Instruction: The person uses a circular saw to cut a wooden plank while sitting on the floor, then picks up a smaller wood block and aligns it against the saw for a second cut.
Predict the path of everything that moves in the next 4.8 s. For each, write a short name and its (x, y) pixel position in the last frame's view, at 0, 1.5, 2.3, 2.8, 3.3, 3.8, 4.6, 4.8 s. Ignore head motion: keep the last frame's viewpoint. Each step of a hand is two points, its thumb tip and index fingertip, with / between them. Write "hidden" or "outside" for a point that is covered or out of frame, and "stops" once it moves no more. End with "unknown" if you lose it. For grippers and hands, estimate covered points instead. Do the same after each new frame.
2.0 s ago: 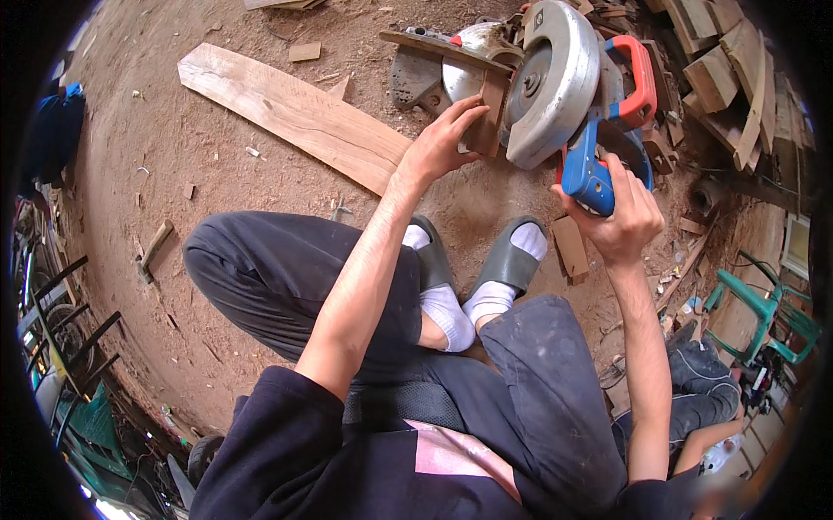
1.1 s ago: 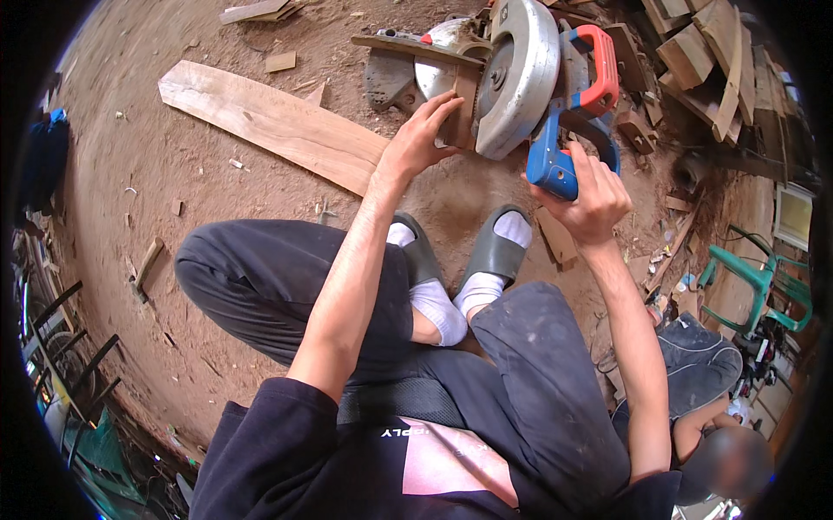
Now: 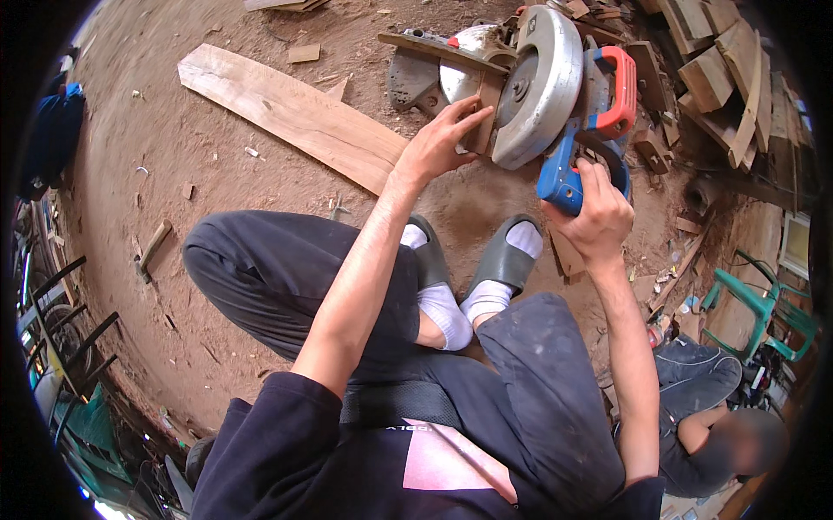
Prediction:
small brown wood block: (483, 114) (484, 107) (479, 111) (478, 113) (462, 112) stops
left hand: (476, 158)/(491, 110) (478, 143)/(475, 117) (476, 140)/(471, 138) (468, 140)/(463, 140) (451, 135)/(449, 135) (457, 134)/(421, 110) (462, 152)/(450, 105) (460, 153)/(449, 106)

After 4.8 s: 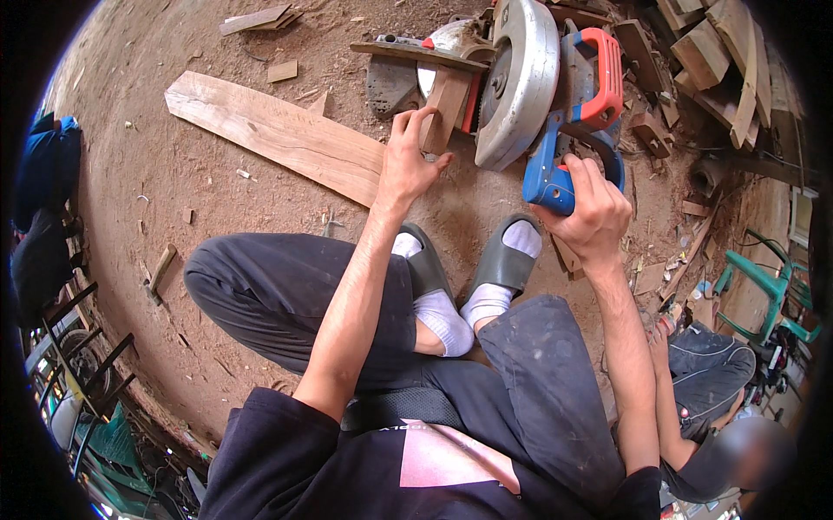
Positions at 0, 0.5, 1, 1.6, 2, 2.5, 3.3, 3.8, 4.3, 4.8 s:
small brown wood block: (445, 110) (443, 109) (427, 111) (413, 107) (447, 114) (453, 117) (451, 115) (461, 123) (465, 116) (467, 116)
left hand: (450, 156)/(433, 109) (447, 135)/(410, 113) (408, 130)/(380, 120) (383, 102)/(360, 90) (437, 95)/(408, 68) (436, 88)/(433, 81) (443, 123)/(426, 99) (449, 127)/(431, 113) (455, 122)/(439, 130) (456, 120)/(430, 133)
right hand: (532, 197)/(567, 157) (526, 198)/(568, 157) (534, 197)/(569, 156) (532, 194)/(566, 155) (532, 197)/(565, 156) (529, 198)/(567, 156) (531, 197)/(567, 155) (536, 195)/(568, 155) (536, 195)/(569, 157) (551, 194)/(580, 149)

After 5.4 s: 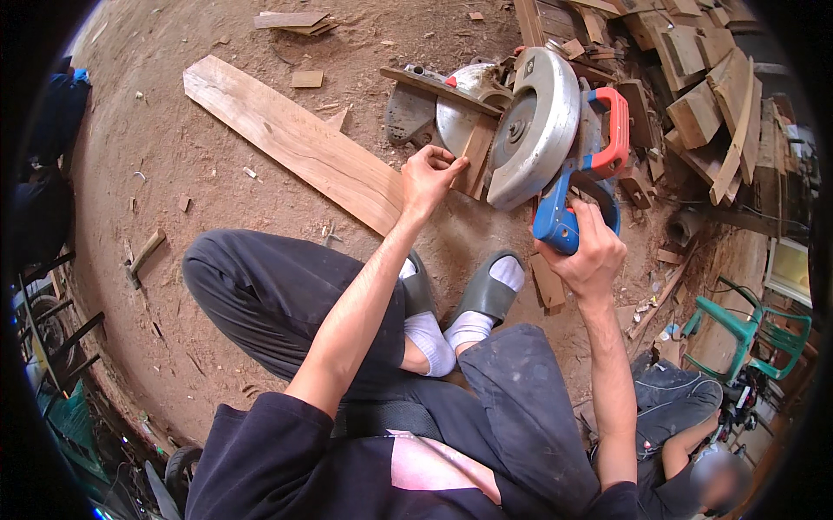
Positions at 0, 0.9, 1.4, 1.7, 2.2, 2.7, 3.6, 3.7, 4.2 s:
left hand: (466, 160)/(449, 161) (462, 159)/(448, 160) (465, 158)/(454, 162) (466, 158)/(455, 163) (470, 158)/(455, 178) (468, 158)/(454, 169) (469, 169)/(465, 153) (469, 171)/(454, 152) (466, 169)/(444, 162)
right hand: (542, 236)/(573, 200) (526, 240)/(563, 206) (526, 240)/(562, 205) (525, 238)/(565, 205) (524, 236)/(562, 205) (528, 237)/(561, 207) stops

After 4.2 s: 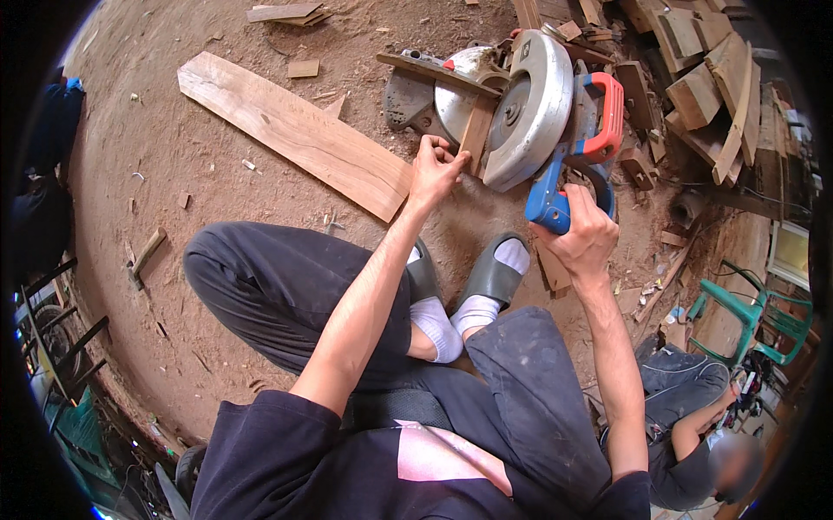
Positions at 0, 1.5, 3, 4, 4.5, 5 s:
left hand: (467, 153)/(445, 147) (465, 152)/(454, 166) stops
right hand: (528, 218)/(564, 192) (529, 216)/(563, 193) (565, 206)/(564, 191) stops

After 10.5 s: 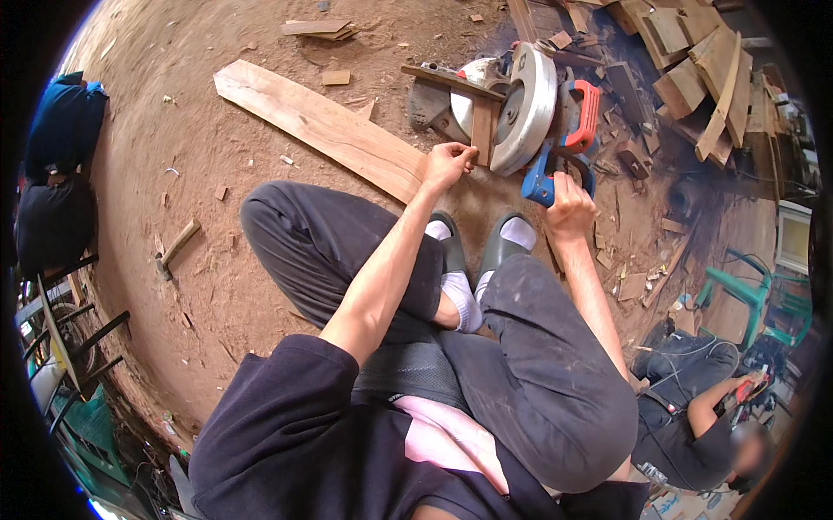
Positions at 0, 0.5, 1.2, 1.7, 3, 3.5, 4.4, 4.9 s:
miter saw with blue handle: (534, 112) (531, 111) (534, 114) (542, 109) (555, 93) stops
small brown wood block: (483, 130) (481, 131) (485, 133) (489, 132) (484, 136) (464, 146) (420, 179) (431, 166)
thin flat wood slice: hidden hidden hidden hidden (499, 144) (481, 154) (472, 202) (476, 207)
left hand: (475, 148)/(474, 154) (473, 149)/(474, 155) (477, 151)/(477, 157) (483, 150)/(479, 157) (477, 152)/(472, 160) (451, 166)/(448, 171) (410, 214)/(413, 211) (415, 193)/(412, 194)
right hand: (557, 186)/(557, 180) (552, 187)/(554, 178) (536, 193)/(554, 176) (563, 187)/(565, 175) (591, 157)/(611, 126) (582, 171)/(610, 125) (474, 247)/(473, 237) (478, 252)/(477, 242)

